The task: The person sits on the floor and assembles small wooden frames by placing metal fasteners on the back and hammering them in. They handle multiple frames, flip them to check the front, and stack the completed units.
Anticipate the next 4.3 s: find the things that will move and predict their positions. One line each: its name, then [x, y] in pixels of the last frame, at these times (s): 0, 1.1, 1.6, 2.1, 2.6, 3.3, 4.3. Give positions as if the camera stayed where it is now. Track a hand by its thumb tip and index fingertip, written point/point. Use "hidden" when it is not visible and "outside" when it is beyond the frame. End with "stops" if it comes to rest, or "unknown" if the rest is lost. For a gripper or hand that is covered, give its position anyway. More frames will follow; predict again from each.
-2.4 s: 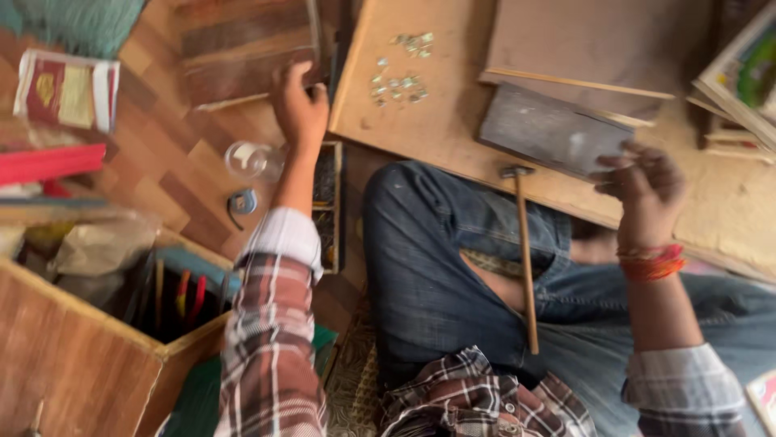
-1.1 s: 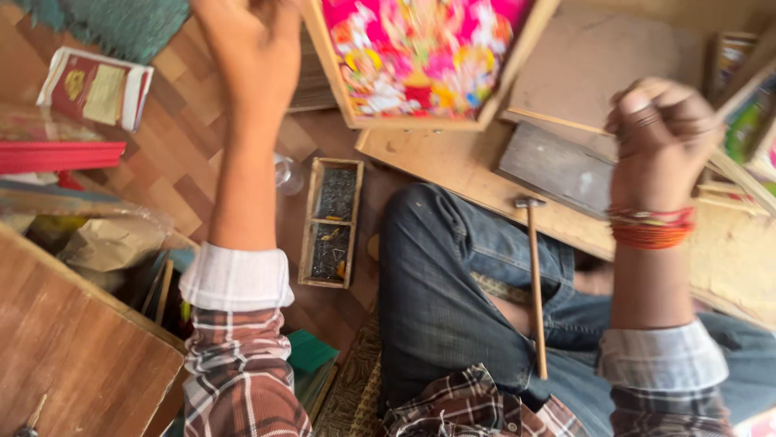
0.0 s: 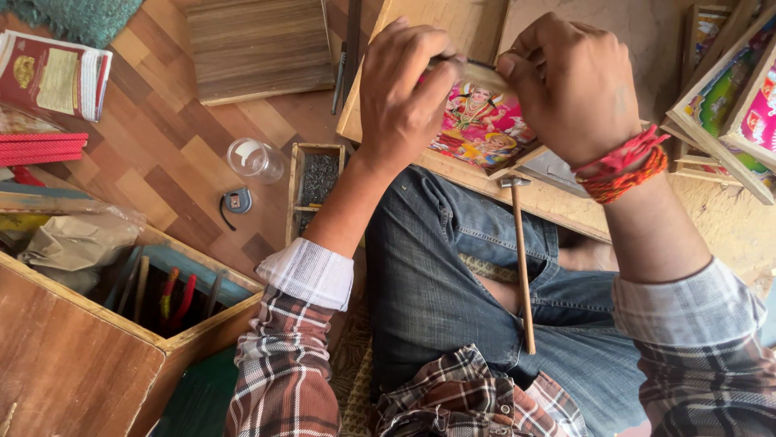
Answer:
wooden frame with pink deity picture and reddish-brown back: [479, 121] [578, 46] [580, 106] [574, 113] [579, 123] [574, 130] [571, 132]
small hammer with wooden handle: [521, 257] [521, 257] [521, 257] [521, 257] [521, 256] [593, 196] [625, 233]
small triangular metal hanger: [467, 61] hidden hidden hidden hidden hidden [533, 164]
left hand: [451, 70]/[454, 67] [327, 182]/[328, 166] [326, 170]/[323, 169] [437, 131]/[435, 123] [543, 154]/[545, 151] [541, 158]/[540, 150] [525, 152]/[554, 120]
right hand: [507, 62]/[526, 61] [680, 79]/[670, 68] [574, 178]/[571, 168] [546, 163]/[559, 156] [519, 292]/[526, 262] [589, 268]/[598, 238] [591, 279]/[605, 256]

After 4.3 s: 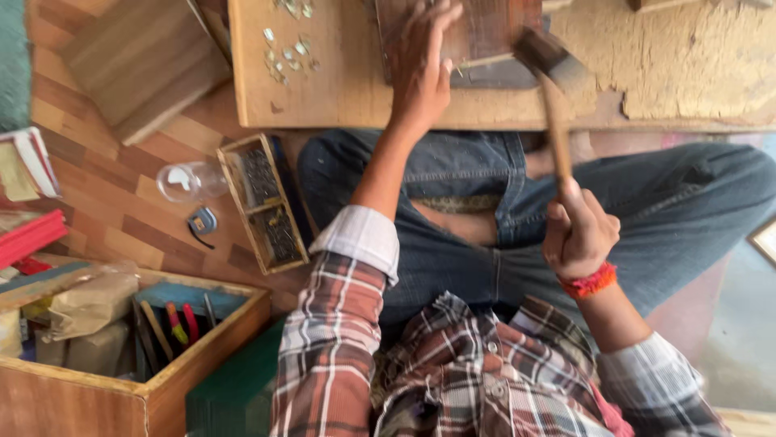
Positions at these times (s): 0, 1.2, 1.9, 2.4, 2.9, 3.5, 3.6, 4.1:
wooden frame with pink deity picture and reddish-brown back: [461, 27] outside hidden hidden hidden outside stops
wooden frame with blue deity picture and wood-grain back: [145, 67] [145, 67] [151, 71] [162, 47] [181, 7] outside outside [310, 97]
small hammer with wooden handle: [557, 127] [464, 194] stops
left hand: [448, 60]/[457, 11] [288, 36]/[259, 10] [220, 67]/[222, 44] unknown
right hand: [550, 185]/[550, 157] [589, 43]/[598, 25] [377, 74]/[370, 54] [333, 62]/[338, 58] [351, 56]/[337, 54] outside outside outside

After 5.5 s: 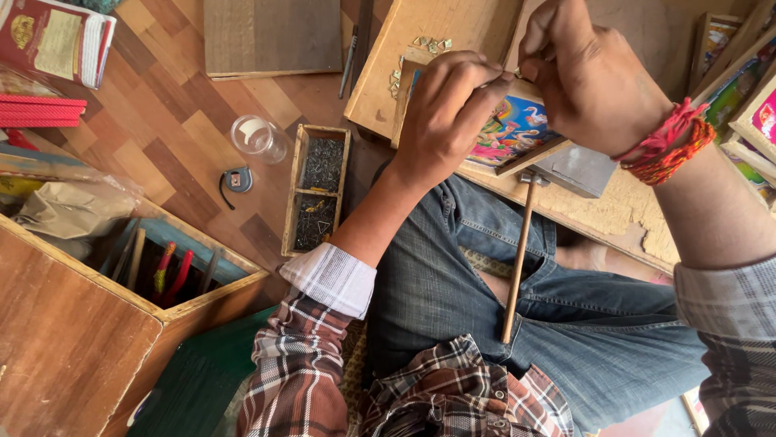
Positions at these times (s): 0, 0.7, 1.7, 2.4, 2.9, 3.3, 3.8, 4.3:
wooden frame with blue deity picture and wood-grain back: [491, 121] [503, 114] [577, 112] [567, 132] [559, 139] [553, 143] stops
small hammer with wooden handle: [520, 251] [520, 251] [520, 251] [530, 250] [612, 210] [618, 197] [587, 208] [647, 252]
small triangular metal hanger: [514, 75] [520, 56] [559, 166] [552, 162] [545, 163] [540, 164] stops
left hand: [496, 95]/[505, 75] [488, 77]/[490, 68] [329, 167]/[327, 163] [519, 141]/[517, 137] [541, 156]/[539, 153] [540, 160]/[534, 155] [517, 151]/[548, 124] [519, 150]/[547, 117]
right hand: [530, 59]/[536, 33] [528, 120]/[569, 24] [577, 172]/[576, 158] [507, 273]/[532, 241] [588, 274]/[600, 250] [596, 266]/[606, 238] [568, 273]/[572, 248] [601, 280]/[616, 266]

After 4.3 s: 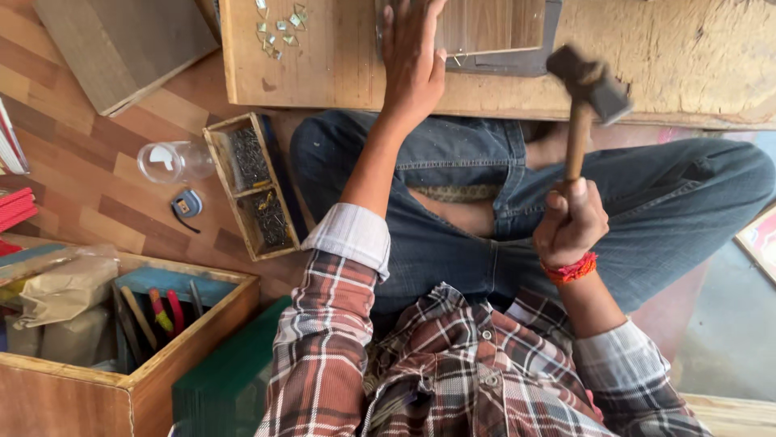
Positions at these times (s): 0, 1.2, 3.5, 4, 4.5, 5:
wooden frame with blue deity picture and wood-grain back: [467, 22] outside hidden hidden hidden hidden
wooden frame with red deity picture and grey-brown back: [127, 42] [127, 42] hidden [139, 16] [165, 61] [300, 38]
small hammer with wooden handle: [578, 140] [489, 181] stops
left hand: [438, 46]/outside [439, 52]/[416, 1] unknown
right hand: [564, 174]/[570, 156] [506, 74]/[535, 14] [327, 30]/[324, 26] [348, 37]/[342, 29] [348, 46]/[346, 39] outside

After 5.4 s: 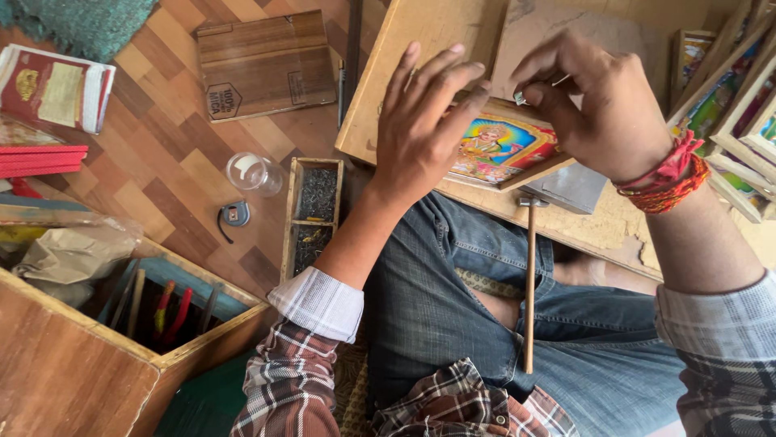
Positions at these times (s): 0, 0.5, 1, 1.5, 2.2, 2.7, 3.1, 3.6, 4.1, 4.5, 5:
wooden frame with red deity picture and grey-brown back: [491, 143] [491, 140] [483, 140] [485, 135] [483, 135] [485, 135] [576, 89] [545, 113] [547, 126] [534, 136] [533, 131]
small hammer with wooden handle: [530, 279] [530, 279] [530, 279] [530, 279] [530, 279] [530, 279] [530, 279] [530, 279] [534, 275] [590, 210] [578, 205]
small triangular metal hanger: [519, 97] hidden hidden hidden hidden hidden [617, 103] [535, 165] stops
left hand: [464, 96]/[486, 82] [466, 95]/[482, 79] [473, 87]/[481, 67] [372, 118]/[359, 95] [328, 204]/[326, 180] [326, 204]/[326, 180] [325, 189]/[323, 184] [320, 196]/[322, 190] [512, 148]/[514, 144] [527, 161]/[524, 155] [526, 160]/[521, 155]
right hand: [530, 91]/[529, 76] [524, 95]/[519, 82] [529, 134]/[526, 41] [540, 124]/[568, 30] [536, 104]/[534, 76] [540, 101]/[543, 77] [641, 124]/[642, 108] [551, 165]/[552, 158] [522, 320]/[542, 284] [593, 280]/[605, 249] [588, 275]/[597, 247]

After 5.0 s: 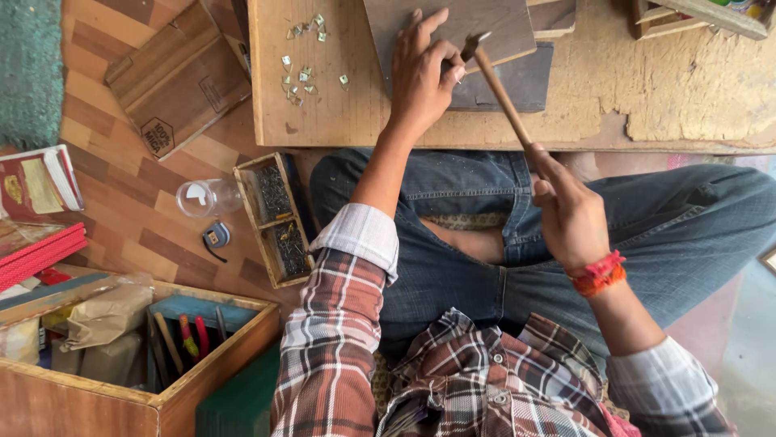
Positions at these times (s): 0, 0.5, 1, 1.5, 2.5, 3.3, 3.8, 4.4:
wooden frame with red deity picture and grey-brown back: [451, 33] [452, 41] [451, 37] [508, 25] hidden hidden hidden outside
wooden frame with brown logo-stamped back: [179, 80] [179, 80] [179, 80] [179, 80] [194, 99] [191, 67] [256, 99] [369, 156]
small hammer with wooden handle: [508, 109] [573, 119] [498, 165] [476, 209] stops
small triangular metal hanger: [343, 80] [343, 80] [343, 80] [343, 80] [343, 80] [364, 80] [380, 79] [458, 63]
left hand: [460, 69]/[452, 66] [443, 74]/[452, 19] [436, 74]/[425, 21] [510, 99]/[461, 23] [206, 118]/[138, 137] [185, 110]/[147, 120] unknown
right hand: [546, 183]/[544, 149] [559, 181]/[562, 150] [519, 226]/[519, 186] [507, 118]/[533, 78] [437, 86]/[434, 66] [353, 87]/[357, 77] [388, 80]/[385, 70] [472, 65]/[476, 44]

